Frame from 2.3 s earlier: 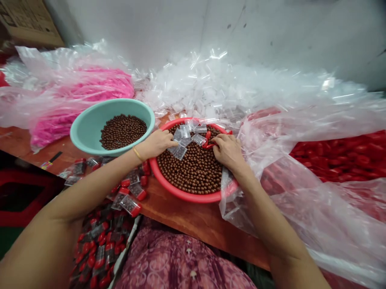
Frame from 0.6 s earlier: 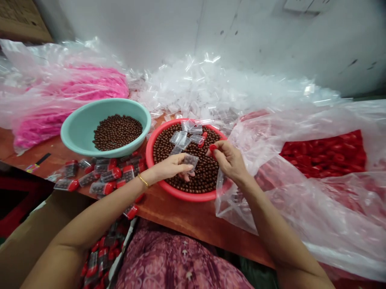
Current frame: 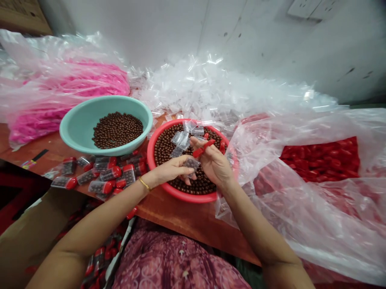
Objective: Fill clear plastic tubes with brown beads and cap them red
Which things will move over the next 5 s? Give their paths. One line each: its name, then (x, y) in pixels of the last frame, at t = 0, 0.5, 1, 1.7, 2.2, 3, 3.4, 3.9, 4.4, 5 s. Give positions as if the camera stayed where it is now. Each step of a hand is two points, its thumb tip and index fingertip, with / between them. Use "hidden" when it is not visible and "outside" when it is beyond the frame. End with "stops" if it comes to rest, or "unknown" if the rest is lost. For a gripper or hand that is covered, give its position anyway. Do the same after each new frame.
clear plastic tube: (191, 164) (191, 162) (189, 163) (183, 162) (191, 174) hidden hidden hidden hidden hidden
red plastic cap: (202, 149) (199, 154) (197, 155) (188, 157) (196, 173) hidden hidden hidden hidden hidden
clear plastic tube: hidden hidden hidden hidden hidden (185, 144) (184, 139) (188, 146) (193, 154) (190, 162)
red plastic cap: (222, 148) (222, 148) (222, 148) (222, 148) (222, 148) (218, 152) (218, 150) (217, 153) (214, 151) (198, 152)
left hand: (198, 172)/(197, 167) (195, 168)/(199, 160) (194, 172)/(195, 167) (193, 168)/(189, 166) (191, 181)/(190, 176) unknown
right hand: (206, 146)/(202, 145) (201, 162)/(205, 159) (198, 160)/(192, 155) (192, 159)/(183, 152) (194, 141)/(182, 134) (216, 151)/(216, 148) (220, 152)/(214, 147) (220, 151)/(213, 148) (220, 157)/(209, 156) (201, 155)/(196, 152)

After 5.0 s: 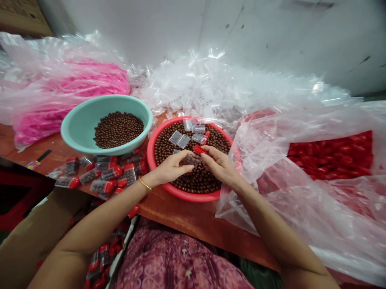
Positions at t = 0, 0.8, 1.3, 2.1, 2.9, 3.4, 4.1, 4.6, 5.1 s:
clear plastic tube: (191, 161) (189, 158) (189, 158) (187, 155) (191, 171) (186, 175) hidden hidden hidden
red plastic cap: (198, 150) (198, 149) (202, 149) (190, 149) (197, 170) (194, 174) hidden hidden hidden
clear plastic tube: (177, 152) (177, 152) (177, 152) (177, 152) (177, 152) (177, 152) (177, 152) (188, 152) (200, 153)
red plastic cap: (206, 136) (206, 136) (206, 136) (206, 136) (206, 136) (206, 136) (206, 139) (210, 140) (216, 136)
left hand: (195, 168)/(196, 161) (195, 164)/(192, 163) (194, 164)/(192, 164) (193, 160)/(190, 161) (192, 179)/(189, 176) (185, 179)/(182, 178) (161, 167)/(163, 165) (184, 163)/(184, 168) (203, 160)/(203, 153)
right hand: (202, 154)/(196, 150) (197, 156)/(195, 153) (201, 156)/(199, 153) (201, 157)/(192, 145) (206, 142)/(189, 132) (203, 139)/(185, 137) (205, 146)/(206, 143) (214, 142)/(213, 142) (220, 138)/(217, 138)

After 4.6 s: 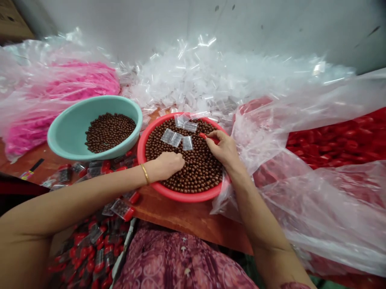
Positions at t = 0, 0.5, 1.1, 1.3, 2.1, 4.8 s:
clear plastic tube: (178, 153) (191, 152) (175, 158) (177, 160) (171, 157) hidden
red plastic cap: (203, 136) (208, 131) (207, 135) (199, 139) (182, 150) hidden
left hand: (177, 163)/(178, 167) (194, 158)/(194, 151) (184, 164)/(184, 158) (185, 168)/(185, 161) (182, 161)/(184, 159) (165, 142)/(172, 144)
right hand: (207, 138)/(206, 138) (212, 133)/(209, 133) (202, 142)/(201, 141) (193, 144)/(193, 142) (189, 158)/(179, 149) (278, 151)/(286, 148)

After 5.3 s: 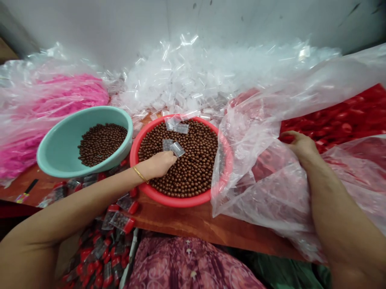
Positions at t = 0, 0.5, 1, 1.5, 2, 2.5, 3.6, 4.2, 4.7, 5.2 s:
clear plastic tube: (166, 146) (171, 151) (176, 157) (170, 165) (165, 164) (164, 165) (171, 169) (166, 169) (163, 173) (158, 167)
red plastic cap: hidden hidden hidden hidden hidden (184, 153) (183, 151) (169, 155) (170, 166) (163, 157)
bunch of red plastic caps: hidden hidden (309, 130) (225, 132) (197, 141) (210, 142) stops
left hand: (171, 163)/(173, 168) (175, 163)/(177, 164) (181, 165)/(181, 155) (177, 171)/(178, 163) (174, 165)/(176, 163) (171, 165)/(174, 165) (179, 173)/(181, 169) (175, 170)/(176, 163) (176, 175)/(173, 168) (164, 164)/(164, 149)

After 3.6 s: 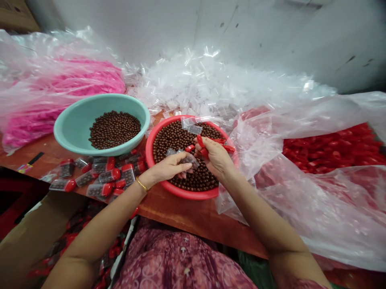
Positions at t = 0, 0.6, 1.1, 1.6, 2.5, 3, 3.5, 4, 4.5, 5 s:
clear plastic tube: (191, 161) (184, 161) (182, 163) (178, 157) hidden hidden hidden hidden hidden hidden
red plastic cap: (202, 147) (186, 149) (186, 159) (181, 150) hidden hidden hidden hidden hidden hidden
clear plastic tube: (191, 148) (191, 148) (191, 148) (191, 148) (191, 148) (196, 149) (201, 150) (190, 154) (184, 156) (183, 154)
red plastic cap: hidden hidden hidden hidden (191, 146) (207, 150) (208, 141) (200, 141) (192, 150) (189, 149)
left hand: (195, 166)/(195, 164) (189, 164)/(190, 158) (189, 169)/(187, 162) (180, 156)/(180, 143) (124, 164)/(122, 157) (186, 156)/(185, 159) (200, 157)/(202, 152) (194, 162)/(194, 153) (190, 160)/(191, 158) (191, 158)/(188, 159)
right hand: (197, 139)/(199, 145) (183, 143)/(181, 148) (179, 139)/(172, 137) (176, 173)/(175, 145) (197, 143)/(195, 145) (212, 141)/(208, 141) (221, 136)/(212, 142) (204, 147)/(195, 140) (195, 156)/(188, 145) (199, 157)/(188, 144)

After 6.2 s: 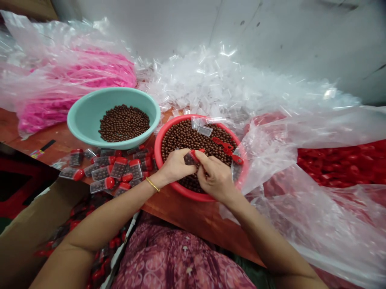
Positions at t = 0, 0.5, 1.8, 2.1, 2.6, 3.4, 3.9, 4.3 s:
clear plastic tube: (190, 159) (195, 173) hidden hidden hidden hidden hidden hidden
red plastic cap: (195, 156) (201, 172) hidden hidden hidden hidden hidden hidden
clear plastic tube: (179, 153) (179, 153) (179, 153) (188, 150) (192, 151) (201, 153) (199, 155) (198, 158)
red plastic cap: hidden (192, 156) (192, 156) (198, 156) (217, 139) (224, 139) (216, 145) (213, 154)
left hand: (196, 167)/(190, 166) (195, 180)/(194, 174) (181, 150)/(180, 148) (193, 153)/(182, 150) (192, 152)/(189, 156) (210, 157)/(206, 156) (204, 161)/(201, 158) (208, 163)/(202, 163)
right hand: (203, 167)/(194, 150) (199, 142)/(187, 128) (198, 153)/(196, 154) (201, 155)/(200, 156) (219, 145)/(215, 140) (223, 142)/(219, 151) (217, 149)/(211, 154) (206, 161)/(205, 157)

